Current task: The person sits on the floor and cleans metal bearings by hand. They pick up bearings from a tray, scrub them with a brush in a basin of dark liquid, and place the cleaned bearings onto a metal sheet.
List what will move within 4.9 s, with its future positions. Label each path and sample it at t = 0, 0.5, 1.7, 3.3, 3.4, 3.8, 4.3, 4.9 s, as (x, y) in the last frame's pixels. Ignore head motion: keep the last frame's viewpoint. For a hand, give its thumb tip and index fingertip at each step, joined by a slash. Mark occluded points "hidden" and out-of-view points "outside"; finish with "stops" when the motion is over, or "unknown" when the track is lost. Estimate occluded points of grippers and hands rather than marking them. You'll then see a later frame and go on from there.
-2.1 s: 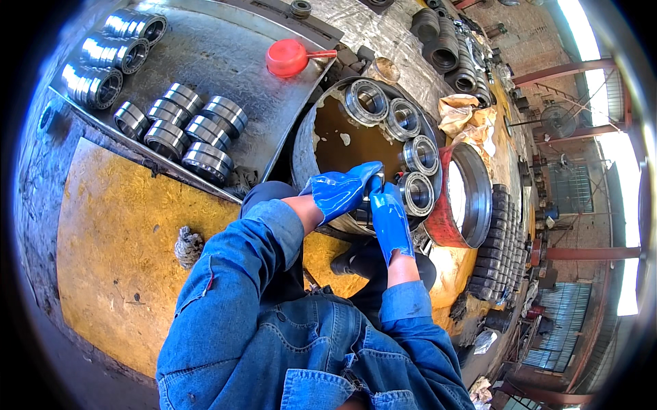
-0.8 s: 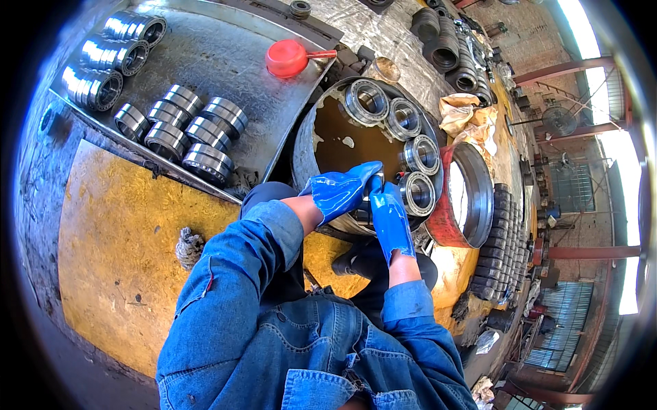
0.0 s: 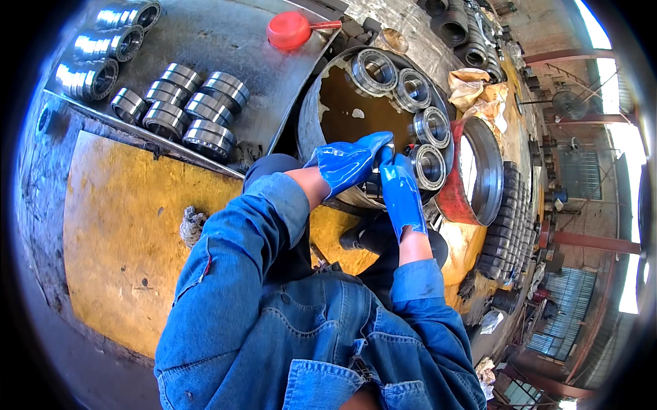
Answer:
steel roller bearing: (378, 176) (377, 175) (248, 122) (236, 127) (237, 126) (226, 132) (213, 139) (213, 139)
left hand: (387, 138)/(393, 144) (395, 139)/(398, 154) (259, 106)/(255, 96) (255, 103)/(245, 82) (250, 98)/(239, 79) (294, 64)/(289, 52) (372, 166)/(367, 159) (379, 164)/(374, 161)
right hand: (386, 149)/(390, 164) (390, 152)/(392, 163) (250, 107)/(258, 109) (375, 187)/(384, 182) (374, 187)/(383, 181) (365, 179)/(378, 175) (405, 171)/(417, 169) (405, 159)/(411, 161)

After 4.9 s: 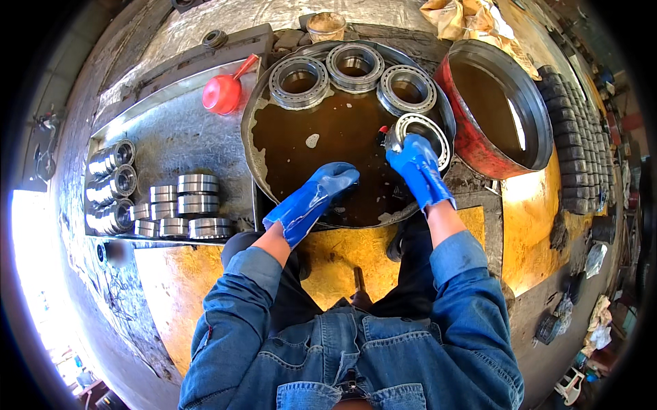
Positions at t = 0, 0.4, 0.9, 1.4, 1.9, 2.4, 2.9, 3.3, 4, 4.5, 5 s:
steel roller bearing: (420, 142) (379, 156) (323, 174) (312, 169) (315, 168) (316, 166) (314, 168) (317, 168) (331, 162) (310, 169) (313, 169)
left hand: (357, 175)/(357, 170) (342, 146)/(357, 152) (317, 151)/(329, 155) (322, 169)/(296, 157) (329, 169)/(308, 159) (334, 167)/(314, 157) (338, 169)/(318, 157) (335, 167)/(316, 160) (341, 163)/(333, 156) (326, 165)/(320, 158) (321, 168)/(291, 156)
right hand: (393, 148)/(405, 143) (377, 145)/(374, 147) (313, 185)/(308, 178) (306, 200)/(299, 188) unknown

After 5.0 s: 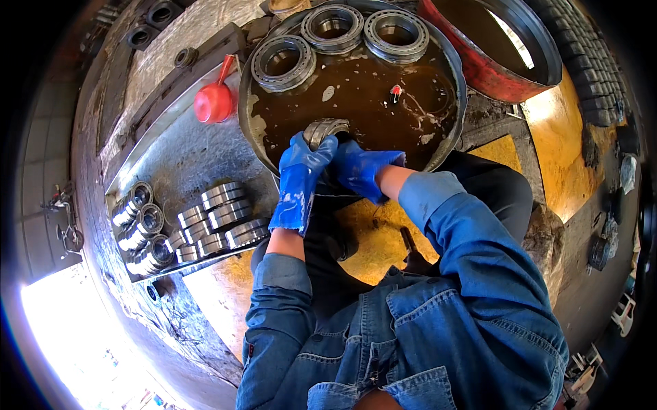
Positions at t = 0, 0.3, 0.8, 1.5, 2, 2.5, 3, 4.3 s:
right hand: (323, 162)/(315, 155) (331, 170)/(322, 173) (335, 157)/(329, 154) (315, 165)/(313, 159) (329, 163)/(324, 157) (336, 159)/(327, 158) (332, 161)/(328, 162) (331, 161)/(319, 158)

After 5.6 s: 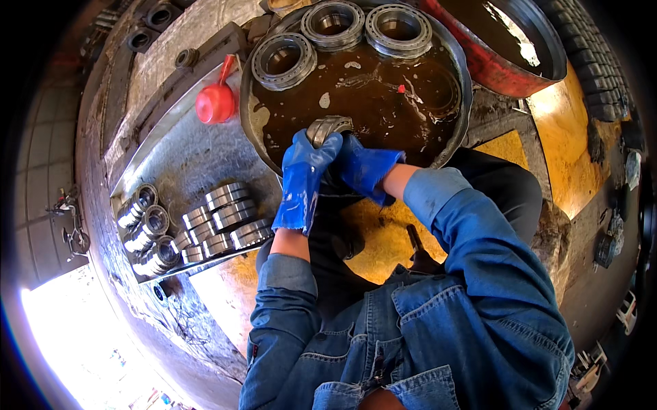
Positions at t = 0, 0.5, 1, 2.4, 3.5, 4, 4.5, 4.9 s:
steel roller bearing: (330, 137) (329, 140) (317, 142) (322, 150) (328, 152) (332, 146) (328, 147) (312, 150)
brush with red-tipped handle: (404, 93) (404, 93) (404, 93) (404, 93) (404, 93) (404, 93) (394, 101) (373, 95)
left hand: (340, 137)/(306, 134) (334, 128)/(311, 130) (320, 135)/(298, 135) (332, 132)/(331, 134) (325, 133)/(332, 136) (336, 144)/(304, 138) (325, 160)/(290, 139) (300, 159)/(278, 138)
right hand: (325, 161)/(314, 153) (308, 162)/(301, 154) (377, 152)/(369, 145) (342, 163)/(335, 157) (345, 149)/(349, 151) (390, 119)/(397, 123) (386, 126)/(390, 124) (362, 93)/(358, 97)

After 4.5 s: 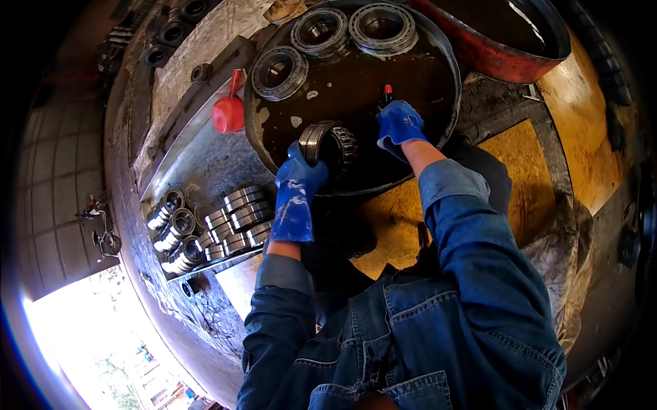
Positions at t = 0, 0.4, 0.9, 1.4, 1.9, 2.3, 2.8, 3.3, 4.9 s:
steel roller bearing: (327, 149) (317, 152) (315, 151) (312, 153) (315, 153) (314, 153) (319, 153) (324, 157) (322, 152)
brush with red-tipped handle: (387, 98) (354, 97) (358, 108) (353, 106) (365, 116) (378, 121) (370, 122) (366, 140) (378, 112)
left hand: (323, 161)/(292, 144) (304, 161)/(286, 142) (303, 157)/(289, 140) (300, 162)/(289, 145) (305, 160)/(298, 142) (302, 162)/(298, 142) (300, 154)/(306, 155) (306, 150)/(317, 152) (300, 142)/(307, 121)
right hand: (384, 124)/(389, 122) (344, 96)/(345, 100) (345, 109)/(357, 115) (336, 104)/(345, 111) (350, 115)/(356, 122) (368, 123)/(378, 126) (354, 125)/(360, 128) (361, 138)/(369, 139) (370, 115)/(378, 119)

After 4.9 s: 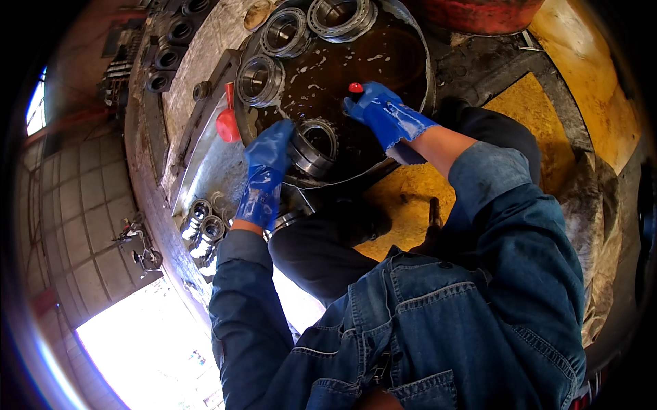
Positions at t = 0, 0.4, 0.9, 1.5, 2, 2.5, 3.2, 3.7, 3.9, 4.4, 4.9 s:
brush with red-tipped handle: (353, 98) (357, 103) (345, 101) (354, 104) (347, 107) (354, 119) (334, 106) (324, 91) (320, 85) stops
left hand: (289, 143)/(291, 122) (318, 149)/(293, 139) (301, 148)/(295, 137) (299, 147)/(290, 145) (296, 142)/(302, 141) (292, 153)/(301, 138) (304, 144)/(294, 140) (306, 148)/(284, 141) (304, 145)/(286, 144) (303, 144)/(291, 148) (300, 143)/(285, 143)
right hand: (347, 103)/(358, 105) (348, 105)/(357, 108) (332, 103)/(343, 107) (343, 106)/(351, 107) (333, 111)/(343, 115) (351, 118)/(361, 118) (323, 104)/(331, 108) (337, 68)/(346, 69) (319, 131)/(323, 119) (309, 140)/(321, 117) (333, 118)/(357, 117)

